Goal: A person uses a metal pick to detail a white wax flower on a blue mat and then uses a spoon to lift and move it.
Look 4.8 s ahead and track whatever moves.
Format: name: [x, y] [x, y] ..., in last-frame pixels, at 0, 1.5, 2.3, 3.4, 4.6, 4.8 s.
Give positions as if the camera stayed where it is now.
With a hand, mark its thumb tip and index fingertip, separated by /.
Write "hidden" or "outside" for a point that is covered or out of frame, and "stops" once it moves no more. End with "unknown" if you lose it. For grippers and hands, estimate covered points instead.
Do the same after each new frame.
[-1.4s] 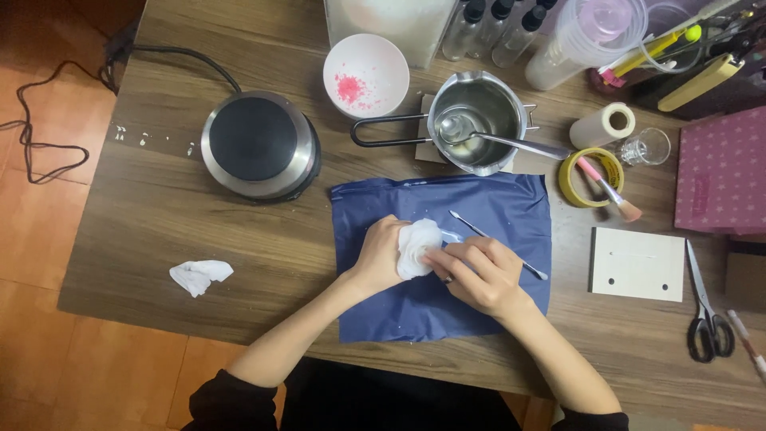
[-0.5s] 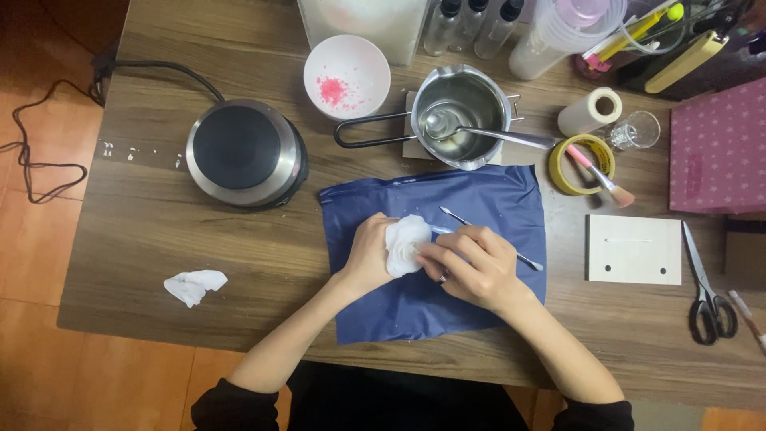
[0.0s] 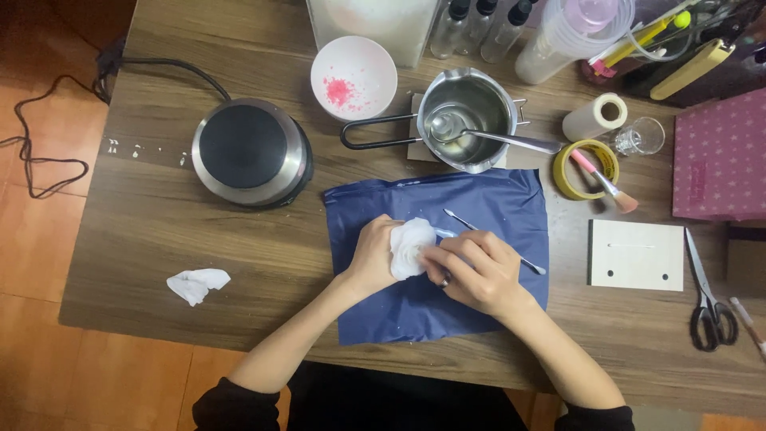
white wax flower: [412, 248] [413, 258] [428, 230] [438, 218] stops
left hand: [425, 249]/[403, 257] [429, 289]/[417, 262] [426, 251]/[422, 240] [417, 219]/[422, 209] stops
right hand: [432, 252]/[430, 252] [440, 262]/[431, 265] [444, 231]/[447, 226] [448, 217]/[448, 225] [448, 214]/[449, 215] [448, 216]/[450, 219]

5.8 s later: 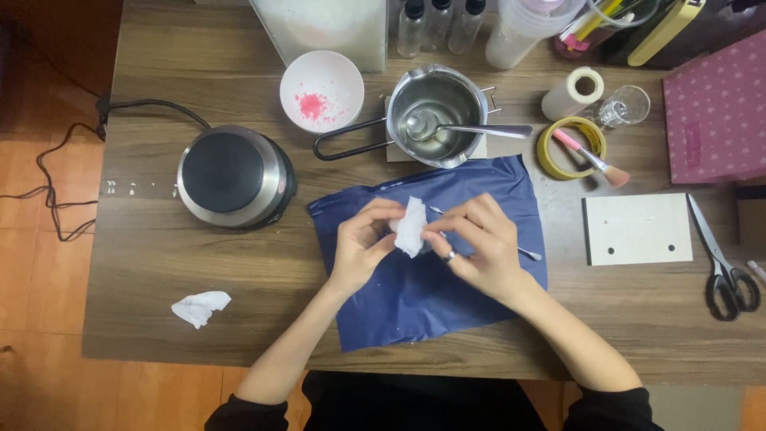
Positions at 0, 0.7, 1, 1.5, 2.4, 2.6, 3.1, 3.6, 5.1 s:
white wax flower: [410, 226] [485, 216] [564, 160] [570, 156] stops
thin metal pick: [485, 232] [485, 232] [485, 232] [485, 232] [485, 232] [485, 232] [485, 232] [478, 228] [510, 193]
left hand: [405, 233]/[407, 211] [401, 224]/[411, 220] [396, 217]/[404, 225] [399, 216]/[409, 209] [404, 220]/[414, 217] [403, 217]/[412, 214] [399, 216]/[409, 212] [407, 228]/[413, 224] [437, 261]/[436, 223]
right hand: [425, 229]/[427, 228] [525, 218]/[517, 220] [583, 161]/[588, 161] [590, 151]/[591, 157] [588, 156]/[590, 161] [592, 150]/[593, 156] [593, 257]/[582, 227] [469, 223]/[476, 222] [478, 201]/[474, 209]

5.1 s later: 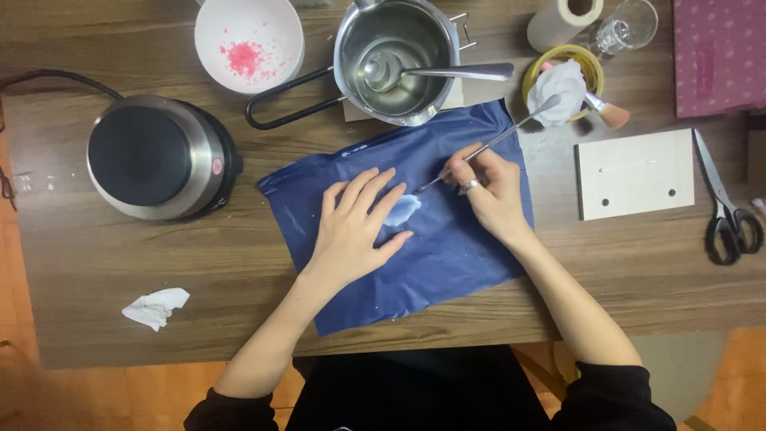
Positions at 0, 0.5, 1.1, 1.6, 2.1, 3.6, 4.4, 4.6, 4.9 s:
thin metal pick: [488, 145] [484, 142] [475, 142] [474, 136] stops

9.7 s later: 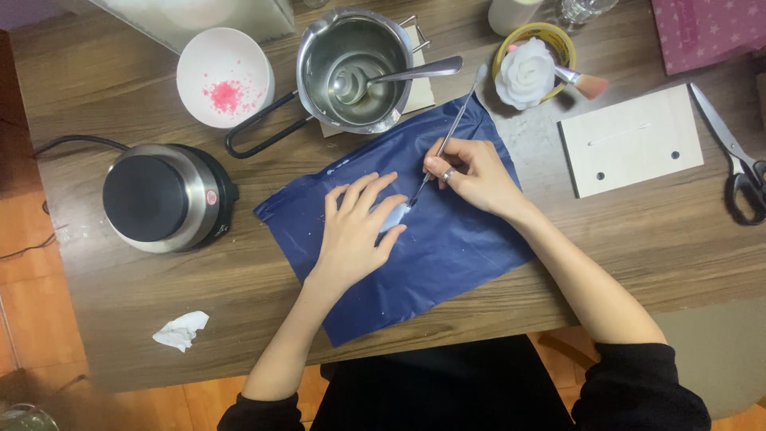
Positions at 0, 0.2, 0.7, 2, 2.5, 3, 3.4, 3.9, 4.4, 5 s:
thin metal pick: [449, 135] [449, 135] [448, 139] [457, 150] [456, 149] [456, 151] [455, 152] [455, 151] [456, 151] [454, 157]
left hand: [402, 227]/[405, 202] [403, 227]/[405, 202] [403, 227]/[405, 202] [401, 226]/[402, 201] [402, 227]/[403, 201] [402, 226]/[402, 200] [401, 227]/[403, 200] [397, 238]/[395, 198] [383, 242]/[371, 197] [383, 242]/[373, 197]
right hand: [424, 157]/[425, 171] [422, 158]/[425, 172] [423, 162]/[423, 173] [424, 177]/[425, 179] [423, 179]/[424, 183] [421, 182]/[421, 186] [420, 183]/[420, 187] [425, 174]/[423, 181] [440, 157]/[441, 164] [435, 162]/[438, 170]

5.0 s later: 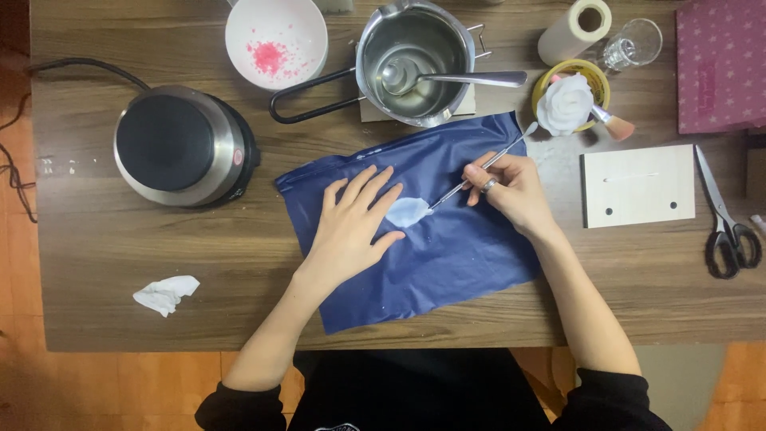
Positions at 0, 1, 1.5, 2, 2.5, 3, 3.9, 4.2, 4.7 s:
thin metal pick: [485, 166] [487, 161] [488, 155] [485, 160] [490, 158] [483, 169] [494, 171] [490, 181] [483, 195]
right hand: [466, 167]/[465, 175] [474, 163]/[470, 173] [479, 150]/[471, 167] [475, 154]/[470, 168] [475, 154]/[469, 167] [465, 170]/[462, 177] [493, 160]/[485, 165] [476, 182]/[473, 181] [473, 200]/[469, 193]

